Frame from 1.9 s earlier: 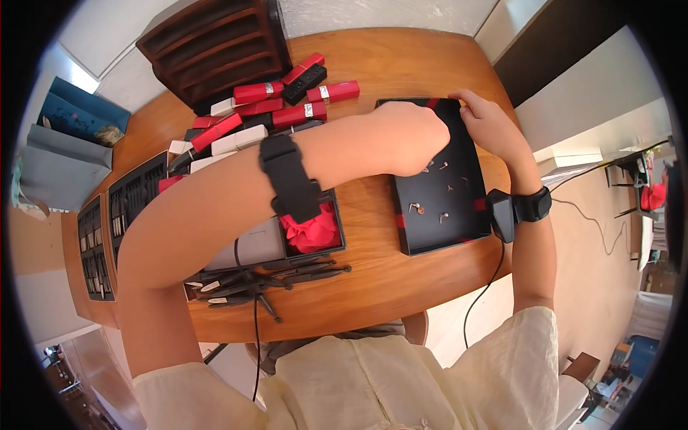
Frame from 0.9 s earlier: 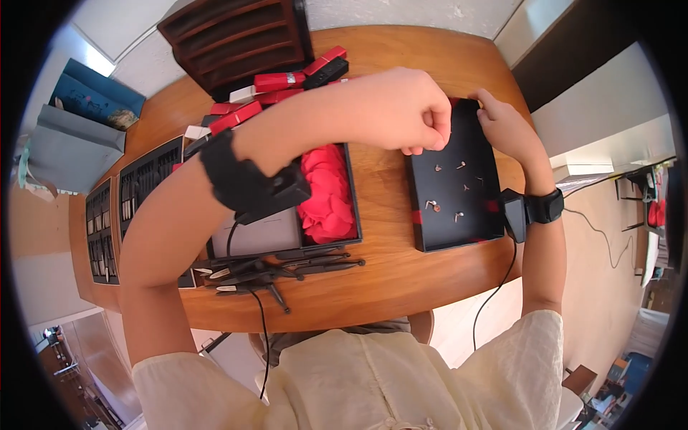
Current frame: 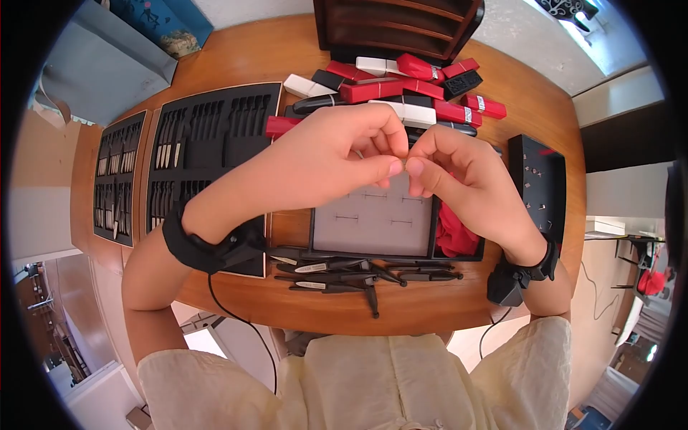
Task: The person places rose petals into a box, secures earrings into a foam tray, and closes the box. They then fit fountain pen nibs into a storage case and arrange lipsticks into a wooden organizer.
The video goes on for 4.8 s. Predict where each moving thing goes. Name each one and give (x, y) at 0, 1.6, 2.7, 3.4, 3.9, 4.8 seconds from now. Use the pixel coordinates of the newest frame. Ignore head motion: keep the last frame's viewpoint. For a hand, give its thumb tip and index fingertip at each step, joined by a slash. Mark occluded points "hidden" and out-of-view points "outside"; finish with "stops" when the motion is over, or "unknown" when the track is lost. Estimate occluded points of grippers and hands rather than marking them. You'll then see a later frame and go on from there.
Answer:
crystal stud earring: (405, 160) (349, 166) hidden hidden (362, 165) (362, 165)
left hand: (400, 174)/(398, 170) (337, 173)/(341, 164) (337, 171)/(344, 161) (353, 171)/(355, 162) (353, 166)/(357, 157) (414, 173)/(433, 160)
right hand: (408, 168)/(409, 170) (416, 170)/(416, 169) (413, 171)/(411, 169) (445, 155)/(443, 141) (533, 158)/(534, 157) (498, 157)/(482, 165)

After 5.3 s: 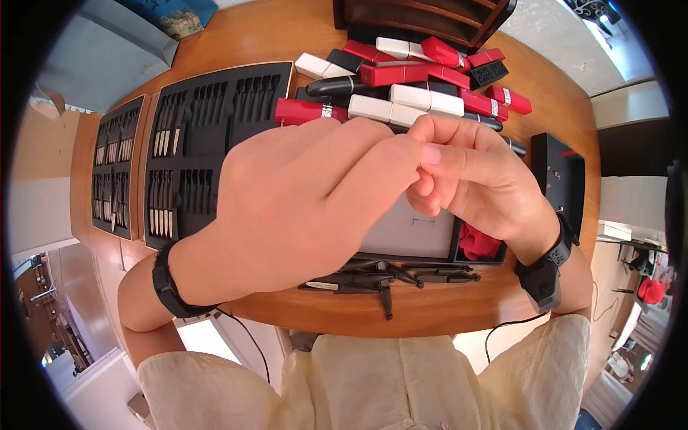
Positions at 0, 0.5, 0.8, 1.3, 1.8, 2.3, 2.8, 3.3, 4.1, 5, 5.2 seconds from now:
clover stud earring: (444, 183) (385, 187) hidden hidden hidden hidden hidden hidden hidden hidden hidden
clover stud earring: hidden hidden hidden hidden hidden (553, 188) (499, 190) (416, 194) (410, 196) hidden hidden
left hand: (383, 166)/(399, 151) (361, 188)/(377, 180) (370, 195)/(385, 186) (359, 209)/(387, 188) (367, 197)/(395, 183) (392, 201)/(430, 189) (415, 222)/(434, 209) (405, 200)/(409, 187) (397, 200)/(406, 189) (543, 227)/(547, 225) (536, 237)/(540, 234)
right hand: (433, 147)/(411, 157) (482, 132)/(458, 142) (494, 141)/(474, 152) (580, 172)/(580, 166) (552, 190)/(558, 185) (560, 193)/(559, 193) (448, 214)/(442, 221) (485, 184)/(479, 186) (474, 204)/(470, 217) (560, 216)/(564, 199) (552, 218)/(555, 203)

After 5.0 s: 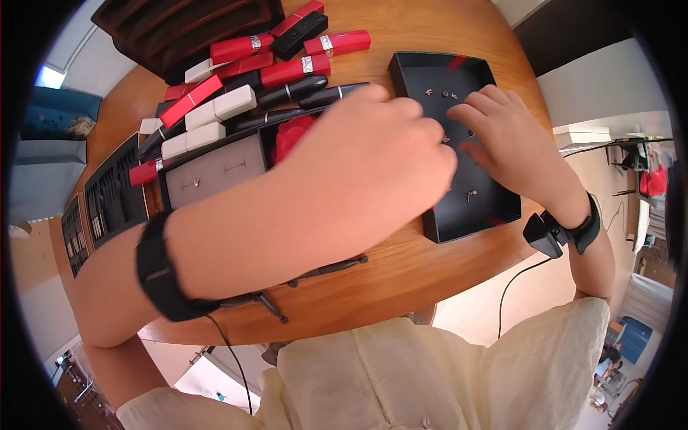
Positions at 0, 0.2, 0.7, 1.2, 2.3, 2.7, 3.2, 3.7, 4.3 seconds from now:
pearl earring: hidden hidden hidden (216, 176) (168, 218) (186, 211) (210, 203) (237, 195) hidden
crystal stud earring: (446, 140) (434, 140) (391, 141) (313, 148) (212, 171) (259, 177) hidden hidden hidden
left hand: (405, 174)/(414, 168) (431, 185)/(438, 178) (446, 169)/(449, 166) (207, 183)/(218, 173) (165, 226)/(167, 213) (184, 231)/(191, 217) (209, 213)/(214, 204) (223, 203)/(228, 188) (232, 222)/(236, 196)
right hand: (467, 144)/(459, 120) (457, 151)/(450, 130) (461, 132)/(458, 125) (327, 155)/(327, 145) (227, 171)/(216, 168) (287, 168)/(243, 169) (297, 176)/(269, 179) (296, 181)/(276, 174) (298, 182)/(280, 175)

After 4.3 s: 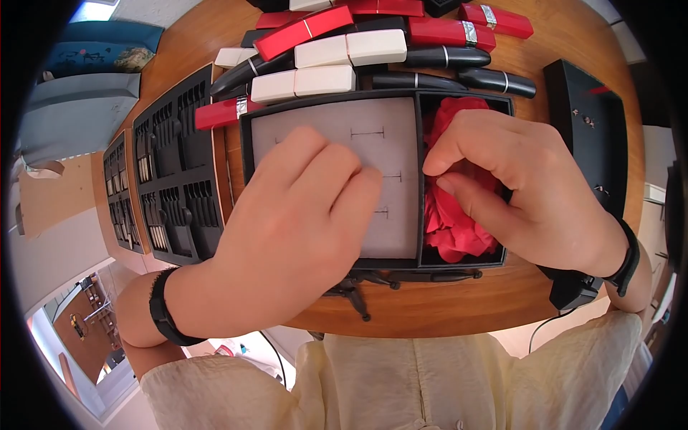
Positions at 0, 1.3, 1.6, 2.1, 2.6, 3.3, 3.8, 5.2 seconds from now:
crystal stud earring: hidden hidden hidden hidden (328, 205) (276, 153) hidden hidden
left hand: (347, 206)/(367, 176) (360, 217)/(366, 201) (339, 226)/(349, 216) (319, 216)/(312, 193) (312, 217)/(300, 198) (269, 164)/(259, 149) (262, 160)/(259, 142) (587, 118)/(586, 113)
right hand: (458, 180)/(447, 168) (414, 223)/(353, 143) (389, 230)/(327, 163) (358, 208)/(304, 129) (361, 197)/(307, 146) (408, 186)/(371, 158) (417, 190)/(370, 152) (596, 116)/(597, 110)

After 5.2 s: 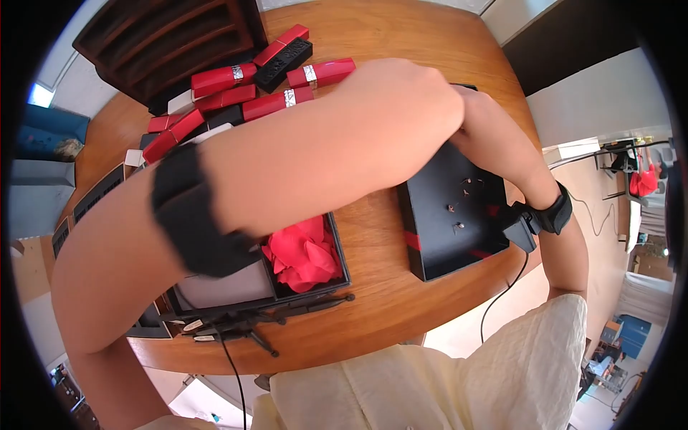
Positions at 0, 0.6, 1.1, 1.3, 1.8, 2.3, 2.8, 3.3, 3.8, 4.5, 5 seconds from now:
round rhinestone stud earring: hidden hidden (378, 107) (300, 146) (250, 170) (237, 209) (257, 219) (244, 237) (248, 236) (248, 242) (248, 257)
left hand: (408, 129)/(407, 125) (403, 101)/(410, 95) (166, 172)/(180, 191) (132, 216)/(152, 239) (128, 265)/(153, 255) (145, 272)/(154, 261) (162, 273)/(167, 258) (175, 277)/(177, 267) (187, 288)/(197, 277) (196, 281)/(189, 273) (189, 281)/(185, 276)
right hand: (439, 118)/(438, 112) (440, 120)/(443, 117) (394, 102)/(394, 101) (319, 139)/(312, 136) (263, 163)/(252, 162) (253, 203)/(235, 203) (277, 212)/(256, 214) (264, 228)/(241, 232) (269, 227)/(247, 231) (268, 231)/(248, 237) (265, 252)/(245, 253)

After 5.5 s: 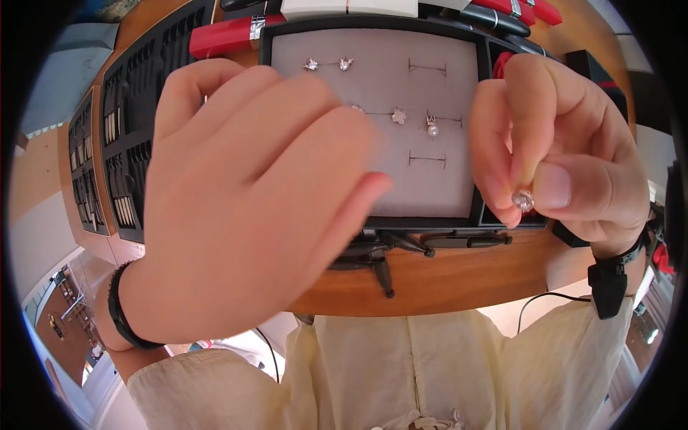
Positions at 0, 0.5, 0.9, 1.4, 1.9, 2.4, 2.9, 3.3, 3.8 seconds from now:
round rhinestone stud earring: (522, 200) (370, 137) (276, 113) (284, 116) hidden hidden hidden hidden hidden
left hand: (338, 181)/(347, 156) (304, 154)/(325, 127) (245, 120)/(249, 107) (258, 126)/(262, 113) (280, 113)/(279, 105) (355, 133)/(359, 121) (388, 153)/(393, 142) (334, 151)/(335, 136) (308, 154)/(304, 141)
right hand: (538, 180)/(535, 164) (494, 99)/(474, 106) (548, 54)/(529, 72) (546, 65)/(533, 84) (636, 108)/(626, 93) (621, 169)/(622, 161) (614, 166)/(618, 168) (618, 176)/(620, 166) (613, 165)/(614, 157)

